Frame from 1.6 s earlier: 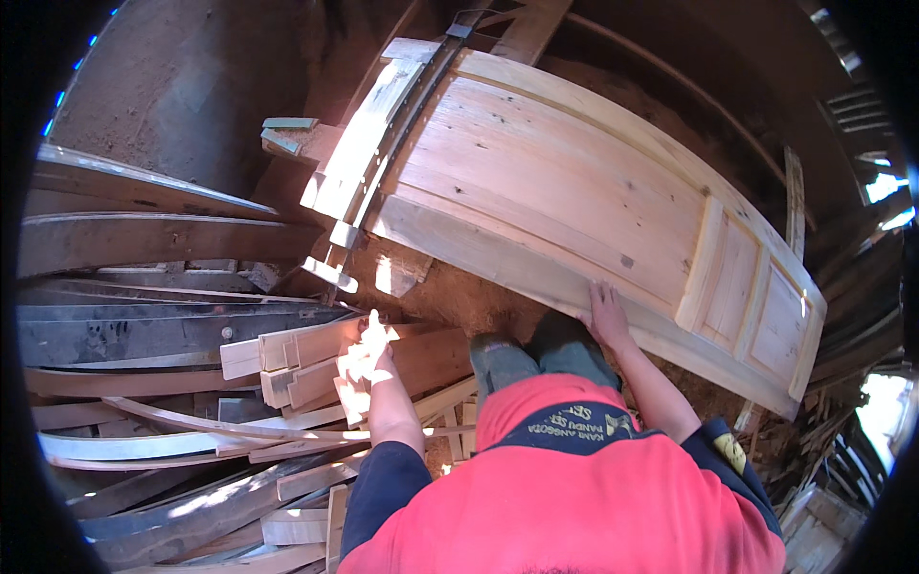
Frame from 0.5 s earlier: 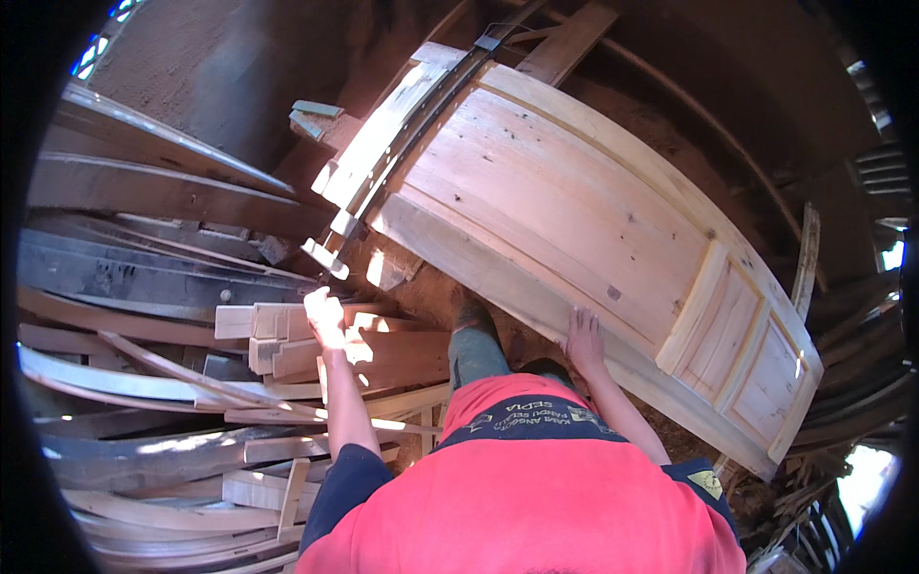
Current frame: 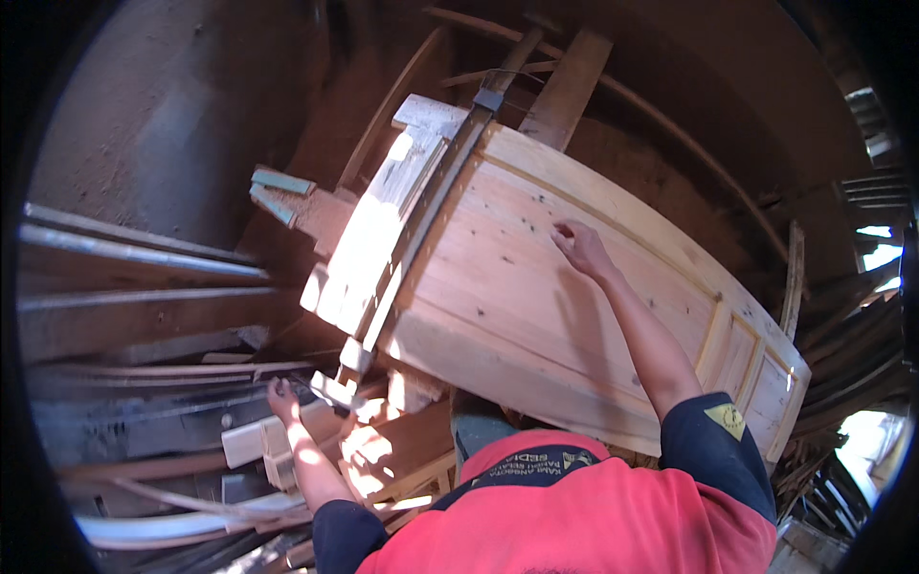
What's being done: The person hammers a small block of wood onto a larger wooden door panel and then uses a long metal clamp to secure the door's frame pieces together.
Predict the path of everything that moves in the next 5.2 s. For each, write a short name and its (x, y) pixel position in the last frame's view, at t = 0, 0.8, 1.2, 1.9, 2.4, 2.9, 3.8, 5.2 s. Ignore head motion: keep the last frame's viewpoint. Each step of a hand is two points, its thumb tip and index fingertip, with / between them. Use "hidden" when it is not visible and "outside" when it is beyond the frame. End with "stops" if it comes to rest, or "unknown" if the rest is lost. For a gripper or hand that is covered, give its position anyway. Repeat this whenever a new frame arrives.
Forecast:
long metal bar clamp: (428, 205) (477, 263) (477, 264) (477, 267) (459, 244) (447, 237) (443, 220) (458, 213)
left hand: (282, 379)/(273, 377) (346, 395)/(353, 396) (353, 394)/(359, 396) (346, 374)/(352, 377) (379, 429)/(386, 430) (366, 400)/(373, 397) (346, 354)/(349, 357) (346, 357)/(344, 359)
right hand: (556, 236)/(558, 228) (489, 112)/(495, 109) (499, 114)/(500, 116) (491, 115)/(492, 118) (345, 339)/(344, 332) (353, 339)/(364, 324) (354, 353)/(359, 344) (416, 262)/(404, 264)

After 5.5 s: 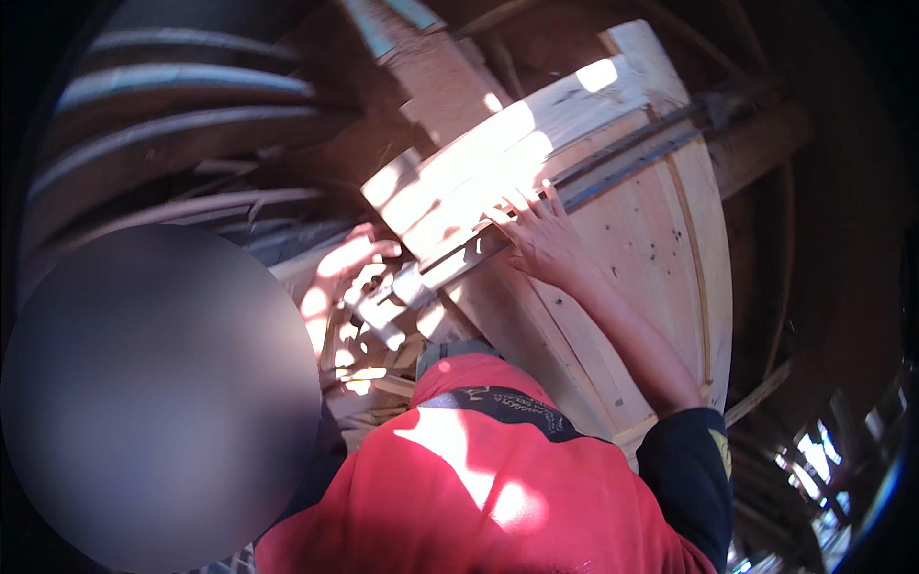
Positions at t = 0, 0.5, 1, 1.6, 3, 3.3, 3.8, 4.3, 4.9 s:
long metal bar clamp: (574, 191) (556, 163) (557, 166) (547, 174) (576, 173) (578, 176) (572, 164) (621, 173) (621, 173)
small wooden block: hidden (442, 302) (445, 283) (440, 271) (670, 83) (666, 90) (668, 75) (612, 136) (596, 399)
left hand: (376, 242)/(374, 234) (372, 294)/(380, 288) (394, 343)/(402, 332) (304, 288)/(321, 266) (329, 223)/(332, 220) (320, 288)/(323, 286) (353, 317)/(356, 314) (360, 236)/(357, 212) (632, 413)/(618, 387)
right hand: (511, 246)/(494, 220) (507, 347)/(509, 323) (450, 314)/(451, 305) (464, 292)/(472, 289) (669, 79)/(673, 64) (667, 87)/(671, 88) (666, 71)/(667, 73) (621, 140)/(612, 132) (585, 411)/(596, 399)

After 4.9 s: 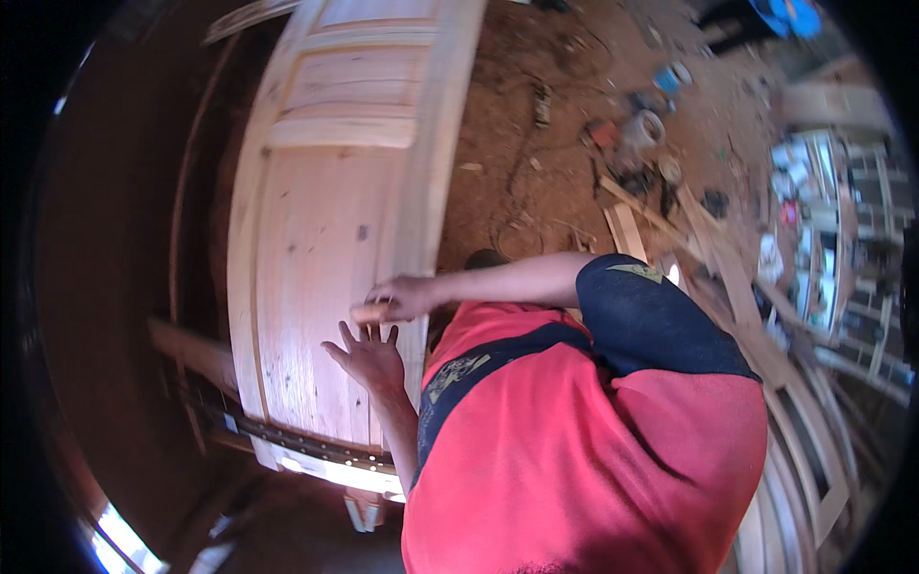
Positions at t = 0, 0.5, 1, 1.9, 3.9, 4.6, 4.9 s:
long metal bar clamp: (302, 443) (302, 443) (302, 443) (301, 444) (371, 443) (629, 475) (769, 481)
small wooden block: (370, 311) (621, 224) hidden hidden hidden hidden hidden
left hand: (319, 350)/(341, 321) (358, 283)/(389, 270) (367, 339)/(372, 332) (362, 436)/(366, 443) (418, 420)/(405, 448) (688, 388)/(669, 423) (807, 285)/(804, 331)
right hand: (383, 322)/(372, 306) (615, 218)/(618, 218) (543, 226)/(545, 223) (449, 253)/(447, 245) (293, 446)/(301, 454) (500, 544)/(518, 535) (660, 511)/(677, 480)

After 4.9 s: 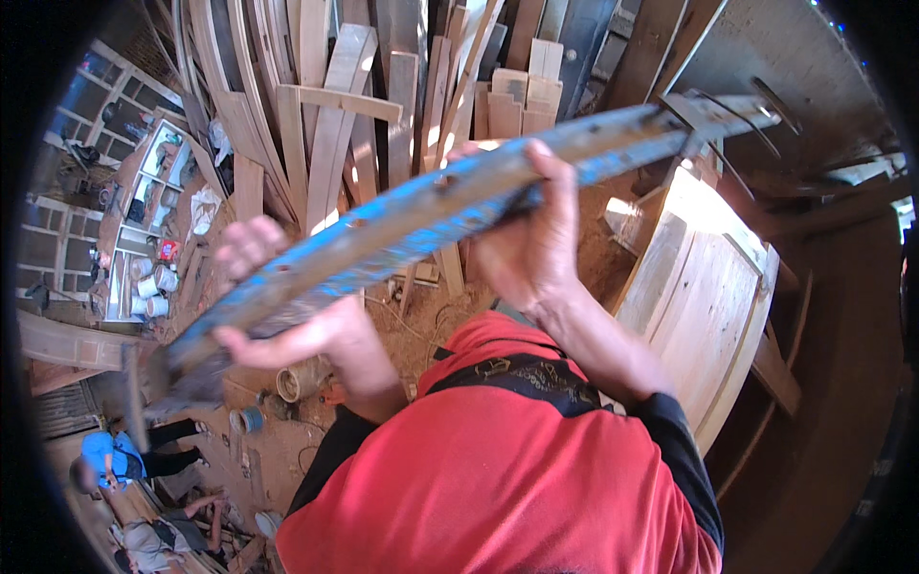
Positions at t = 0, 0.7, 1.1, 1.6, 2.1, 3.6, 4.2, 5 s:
long metal bar clamp: (424, 212) (270, 201) (227, 156) (252, 96) (326, 66) (392, 46) (409, 81) hidden
left hand: (220, 340)/(225, 274) (46, 354)/(48, 312) (68, 162)/(77, 145) (219, 53)/(199, 50) (360, 95)/(341, 83) (409, 71)/(388, 65) (404, 64)/(378, 59) (558, 368)/(559, 361)
right hand: (550, 144)/(487, 149) (384, 265)/(367, 232) (613, 262)/(613, 254) (580, 333)/(582, 331) (573, 357)/(578, 356) (511, 426)/(517, 426) (490, 409)/(496, 414) (480, 484)/(475, 474)

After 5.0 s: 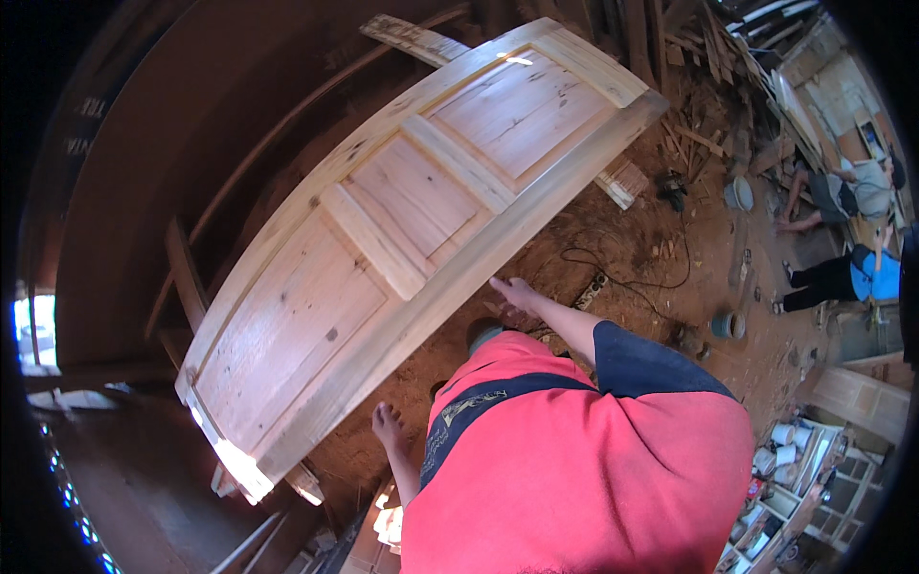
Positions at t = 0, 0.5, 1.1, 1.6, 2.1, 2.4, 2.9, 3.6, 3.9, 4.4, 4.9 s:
large wooden panel door: (381, 247) (401, 228) (379, 240) (392, 224) (406, 215) (409, 214) (399, 221) (406, 209) stops
left hand: (384, 403)/(383, 399) (352, 390)/(368, 381) (362, 395)/(387, 395) (385, 388)/(399, 376) (410, 341)/(422, 332) (409, 343)/(427, 339) (412, 346)/(430, 351) (461, 241)/(425, 238) (459, 241)/(421, 240) (458, 242)/(423, 243) (402, 227)/(382, 225)
right hand: (487, 291)/(492, 296) (514, 240)/(511, 256) (525, 245)/(526, 263) (557, 225)/(568, 240) (576, 183)/(571, 194) (572, 184)/(572, 199) (570, 180)/(572, 194) (583, 195)/(590, 206) (582, 193)/(590, 205) (583, 197)/(589, 208) (552, 187)/(562, 188)

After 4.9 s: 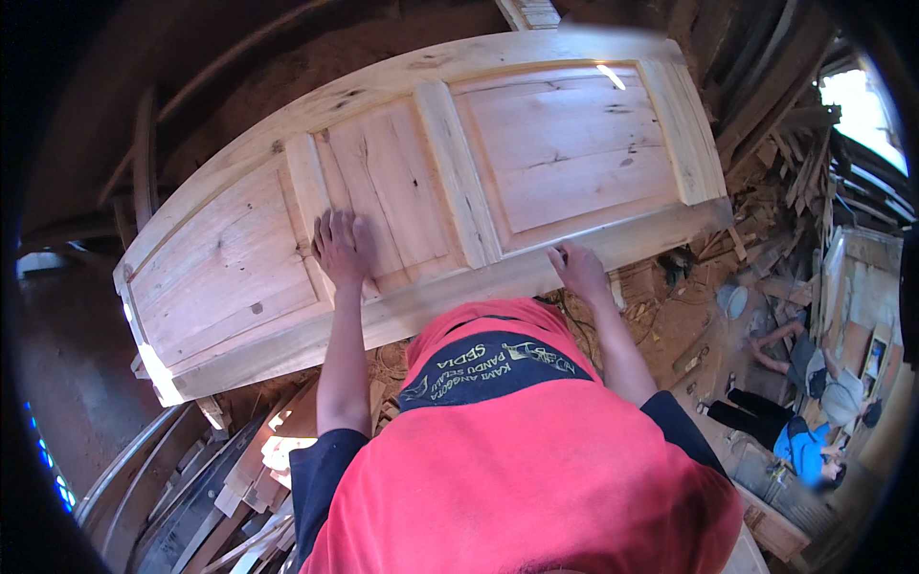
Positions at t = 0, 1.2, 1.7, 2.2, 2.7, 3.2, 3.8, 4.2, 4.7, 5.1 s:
left hand: (361, 224)/(339, 210) (348, 159)/(334, 139) (349, 160)/(336, 139) (348, 159)/(336, 139) (346, 160)/(334, 140) (346, 160)/(334, 140) (346, 159)/(330, 139) (386, 297)/(364, 273) (397, 302)/(377, 281) (397, 295)/(374, 273)
right hand: (550, 256)/(561, 259) (390, 136)/(390, 118) (391, 135)/(391, 119) (391, 135)/(392, 119) (418, 130)/(417, 118) (414, 129)/(410, 124) (415, 129)/(412, 123) (415, 132)/(411, 121) (374, 292)/(362, 281) (387, 288)/(368, 274)

